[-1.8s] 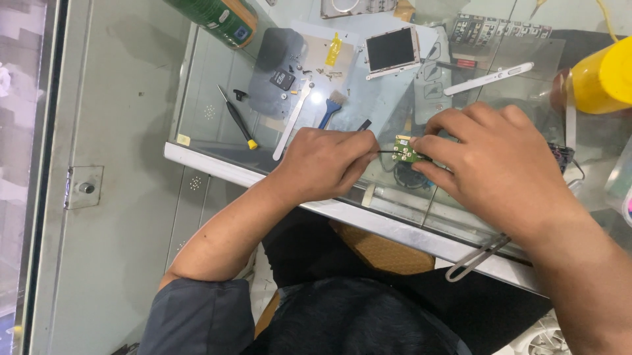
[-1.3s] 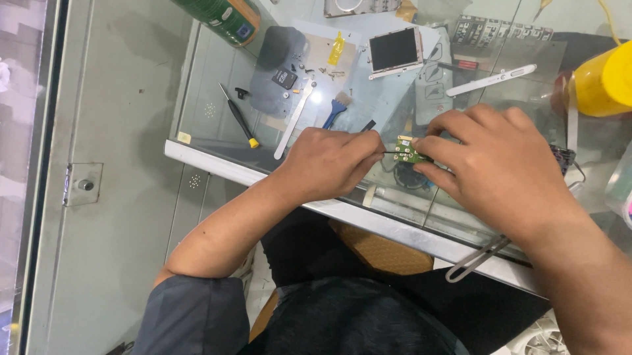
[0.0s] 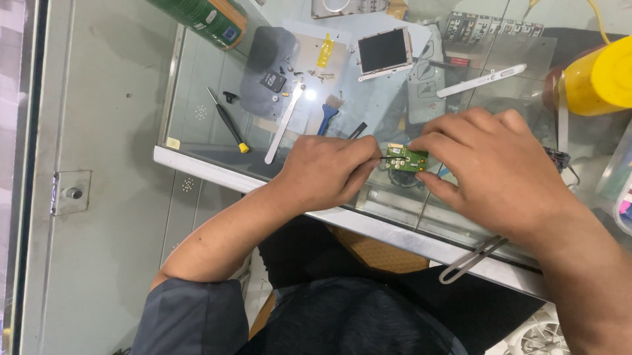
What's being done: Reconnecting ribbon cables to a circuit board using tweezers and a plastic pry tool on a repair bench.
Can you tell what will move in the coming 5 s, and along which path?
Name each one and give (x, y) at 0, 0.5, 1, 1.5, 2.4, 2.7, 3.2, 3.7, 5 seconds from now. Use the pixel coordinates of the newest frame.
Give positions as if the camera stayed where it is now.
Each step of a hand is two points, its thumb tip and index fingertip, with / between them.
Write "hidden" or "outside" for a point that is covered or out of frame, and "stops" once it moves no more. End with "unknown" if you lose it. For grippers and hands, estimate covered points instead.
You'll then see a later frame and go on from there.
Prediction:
black curved tweezers: (376, 158) (368, 154) (253, 112) (245, 130) (265, 133) (326, 153) (380, 151) (384, 148) (390, 149)
left hand: (372, 157)/(365, 160) (368, 156)/(364, 156) (256, 110)/(263, 108) (247, 133)/(252, 132) (266, 133)/(271, 124) (333, 154)/(337, 147) (377, 151)/(373, 152) (381, 148)/(374, 152) (388, 150)/(381, 153)
right hand: (422, 181)/(415, 147) (421, 181)/(414, 147) (438, 168)/(435, 140) (471, 145)/(468, 138) (439, 168)/(409, 127) (401, 200)/(410, 133) (403, 190)/(418, 138) (406, 187)/(421, 141) (410, 190)/(423, 141)

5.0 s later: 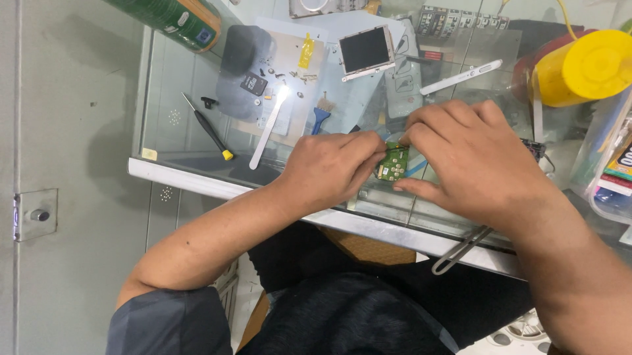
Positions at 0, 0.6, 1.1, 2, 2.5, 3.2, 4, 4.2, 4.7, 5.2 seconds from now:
small green circuit board: (393, 162) (395, 158) (399, 157) (399, 152) (402, 153) (403, 159) (405, 156) (403, 158) (404, 156) (373, 128)
black curved tweezers: (381, 151) (206, 117) (240, 136) (233, 141) stops
black and yellow screwdriver: (208, 128) (208, 128) (208, 128) (197, 130) (191, 129) (195, 133) stops
small blue brush: (319, 119) (319, 119) (319, 119) (319, 119) (319, 119) (301, 123) (368, 167) (349, 149) (360, 155) (372, 157)
left hand: (379, 152)/(372, 154) (205, 115)/(214, 96) (245, 143)/(233, 127) (201, 133)/(183, 112) (203, 132)/(203, 127) (300, 139)/(293, 140) (382, 172)/(382, 172) (375, 157)/(375, 153) (385, 158)/(383, 157) (394, 163)/(391, 160)
right hand: (401, 189)/(411, 140) (406, 186)/(411, 139) (407, 186)/(415, 137) (406, 184)/(413, 130) (411, 181)/(414, 131) (413, 186)/(412, 124) (417, 177)/(429, 145) (419, 179)/(426, 145) (420, 177)/(427, 143) (420, 179)/(428, 152)

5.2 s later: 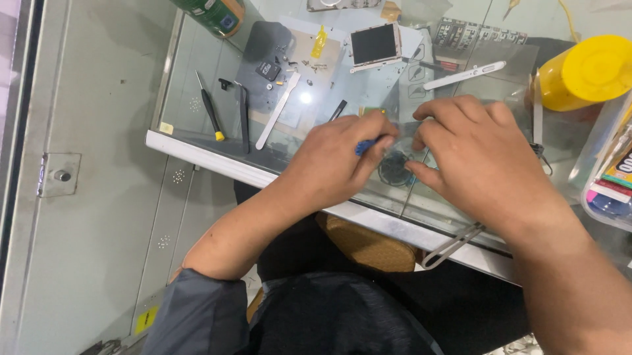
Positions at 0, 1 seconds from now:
small green circuit board: (373, 112) (383, 149)
small blue brush: (371, 144) (386, 115)
left hand: (389, 146)/(387, 143) (376, 159)/(373, 138)
right hand: (416, 172)/(426, 146) (431, 148)/(436, 126)

